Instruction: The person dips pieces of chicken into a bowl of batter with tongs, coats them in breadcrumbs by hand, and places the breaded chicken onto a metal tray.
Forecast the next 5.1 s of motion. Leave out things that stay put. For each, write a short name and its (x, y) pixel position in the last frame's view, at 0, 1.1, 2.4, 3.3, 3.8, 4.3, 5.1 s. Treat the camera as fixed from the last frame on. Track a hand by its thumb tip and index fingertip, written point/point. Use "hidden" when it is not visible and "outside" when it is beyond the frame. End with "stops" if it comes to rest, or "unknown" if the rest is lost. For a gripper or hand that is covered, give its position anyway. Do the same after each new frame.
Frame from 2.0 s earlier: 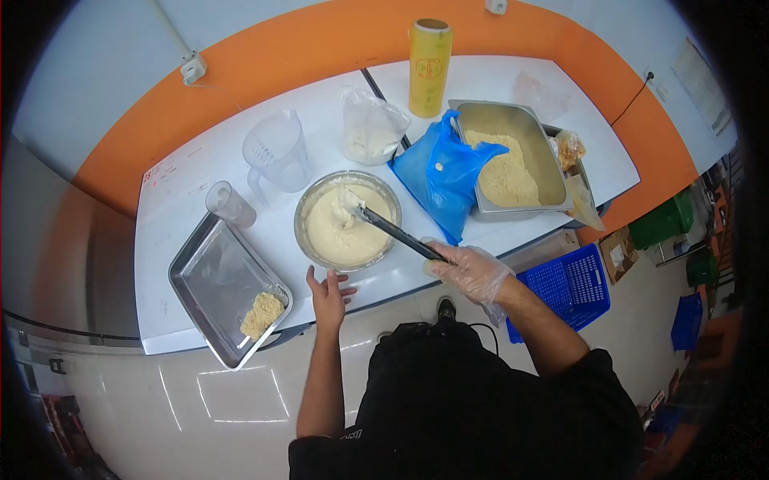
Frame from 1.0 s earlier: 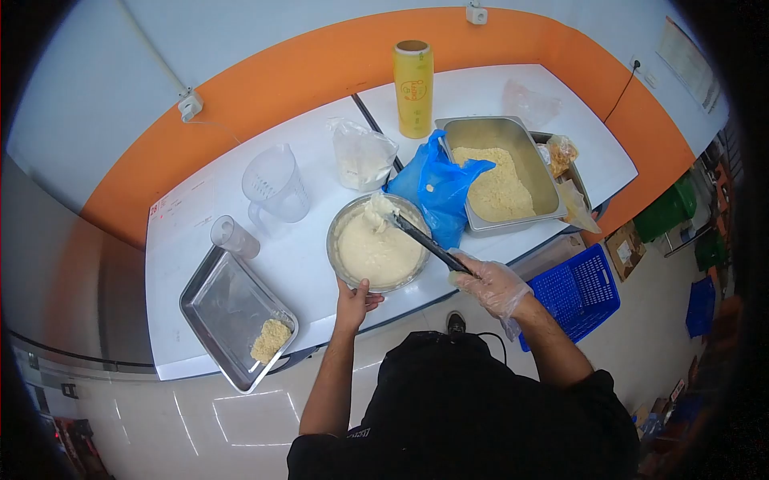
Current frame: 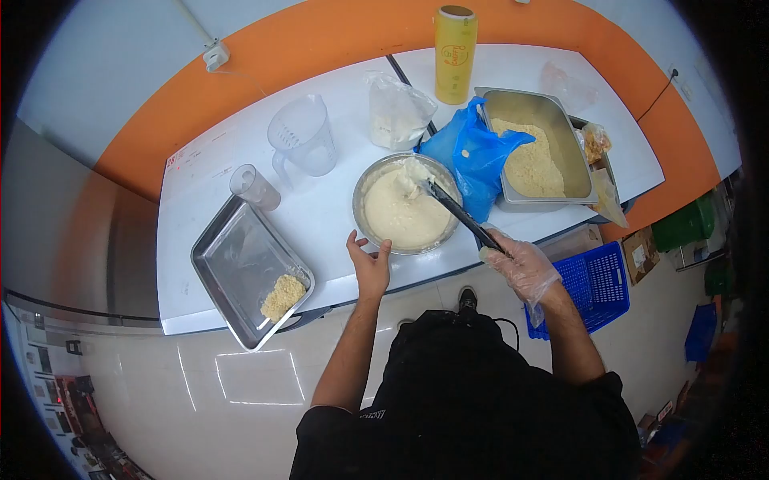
black tongs: (460, 214) (452, 217) (455, 213) (460, 230) (440, 207) (463, 211) (476, 203)
coated chicken piece: (412, 178) (403, 179) hidden hidden hidden (409, 168) (422, 161)
left hand: (387, 243)/(355, 234) (355, 350)/(350, 337) (505, 152)/(508, 139) (506, 157)/(508, 147) (384, 294)/(387, 287) (358, 370)/(362, 366) (363, 371)/(364, 364)
right hand: (491, 254)/(490, 233) (494, 261)/(493, 246) (502, 280)/(503, 271) (499, 290)/(502, 279) (495, 274)/(492, 274) (499, 250)/(502, 225) (508, 237)/(509, 214)

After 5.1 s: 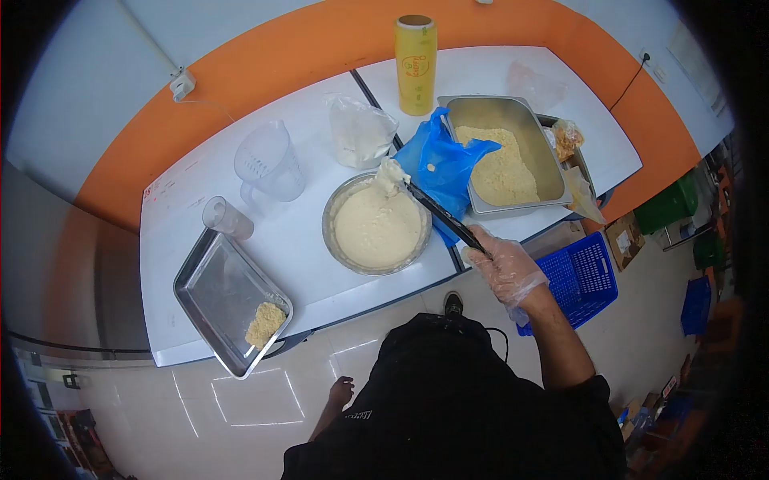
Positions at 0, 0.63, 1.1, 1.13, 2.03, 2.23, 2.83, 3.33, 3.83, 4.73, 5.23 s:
black tongs: (445, 217) (480, 181) (556, 166) (557, 170) (503, 137) (430, 205) (412, 216) (433, 215) stops
coated chicken piece: (389, 178) (407, 141) (447, 147) (450, 148) (514, 162) (514, 162) (514, 162) (514, 162) (514, 162) hidden hidden
left hand: (353, 389)/(353, 382) (352, 379)/(352, 374) (386, 382)/(386, 377) (390, 380)/(390, 376) (405, 384)/(404, 383) (403, 394)/(401, 393) (409, 401)/(406, 400) (426, 390)/(423, 390) (442, 386)/(438, 386) (442, 399)/(436, 398) (440, 399)/(437, 398)
right hand: (474, 253)/(476, 228) (532, 226)/(523, 208) (605, 189)/(597, 169) (607, 189)/(601, 174) (577, 151)/(566, 138) (496, 210)/(484, 197) (464, 230)/(441, 203) (529, 148)/(520, 132) (489, 198)/(476, 179) (487, 171)/(477, 161) (520, 209)/(513, 191)

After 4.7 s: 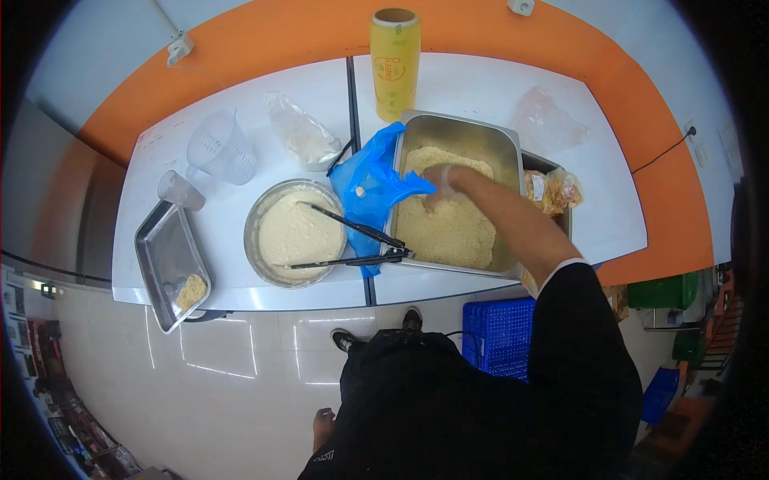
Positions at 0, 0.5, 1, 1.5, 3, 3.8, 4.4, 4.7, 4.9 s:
right hand: (435, 208)/(433, 192) (451, 267)/(458, 240) (477, 211)/(469, 178) (472, 212)/(457, 184) (451, 217)/(460, 183) (431, 189)/(443, 169) (429, 188)/(433, 168) (434, 187)/(442, 171) (442, 188)/(460, 182)

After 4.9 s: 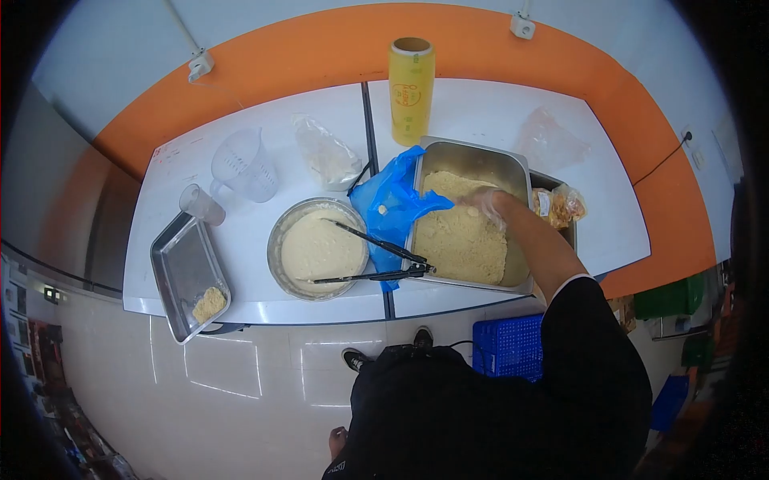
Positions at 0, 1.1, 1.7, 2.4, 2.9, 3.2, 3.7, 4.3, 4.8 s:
right hand: (457, 207)/(472, 201) (467, 213)/(462, 188) (474, 199)/(473, 184) (467, 235)/(478, 210) (465, 231)/(468, 215) (453, 207)/(467, 188) (447, 206)/(450, 186) (451, 207)/(456, 190) (464, 216)/(464, 195)

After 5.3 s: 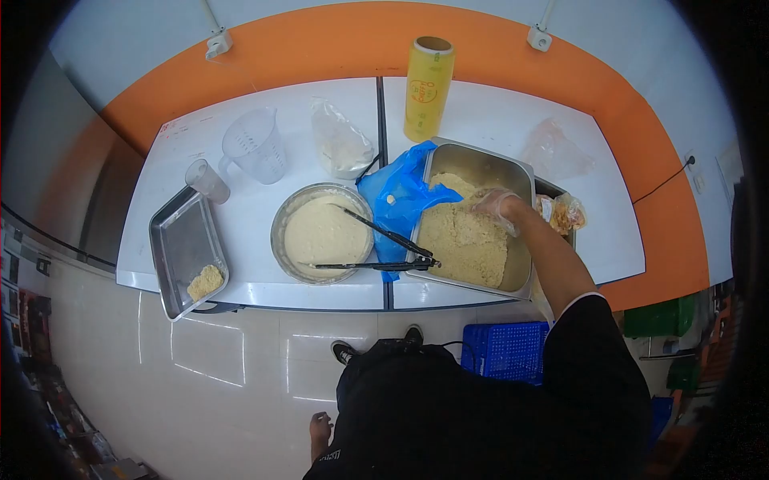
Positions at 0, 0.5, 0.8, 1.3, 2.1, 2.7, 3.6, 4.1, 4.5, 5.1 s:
coated chicken piece: (472, 221) (473, 219) (478, 219) (478, 199) (432, 93) (195, 247) (238, 248) (236, 245) (232, 232) (234, 233)
shallow metal tray: (189, 251) (189, 251) (189, 251) (189, 251) (189, 251) (195, 257) (198, 264) (216, 258) (220, 249) (216, 244)
left hand: (326, 416)/(324, 414) (326, 415)/(324, 414) (323, 408)/(322, 407) (324, 411)/(323, 409) (321, 409)/(320, 408) (200, 304)/(193, 316) (201, 323)/(197, 316) (224, 320)/(220, 311) (236, 316)/(230, 294) (211, 282)/(207, 279)
right hand: (469, 209)/(479, 206) (474, 211)/(485, 197) (475, 212)/(480, 217) (486, 195)/(484, 179) (404, 68)/(398, 64) (164, 251)/(164, 246) (210, 246)/(211, 233) (207, 241)/(202, 226) (202, 244)/(201, 226) (203, 217)/(217, 207)

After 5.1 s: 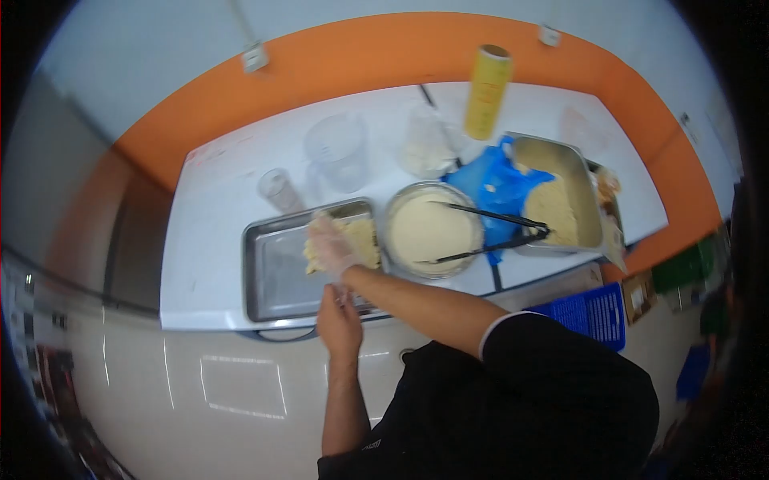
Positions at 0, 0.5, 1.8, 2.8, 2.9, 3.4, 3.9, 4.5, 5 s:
raw marinated chicken piece: hidden hidden hidden (635, 207) (644, 195) (610, 174) (584, 172) (590, 173) (583, 190)
left hand: (349, 294)/(341, 293) (376, 326)/(378, 327) (466, 374)/(460, 377) (459, 384)/(454, 386) (460, 383)/(454, 384) (457, 382)/(451, 385) (457, 401)/(450, 403) (456, 388)/(451, 391) (456, 366)/(453, 368)
right hand: (312, 228)/(317, 218) (370, 173)/(346, 187) (609, 231)/(610, 233) (637, 207)/(636, 207) (642, 198)/(642, 197) (618, 165)/(606, 163) (586, 170)/(580, 167) (593, 168)/(585, 162) (586, 189)/(576, 174)

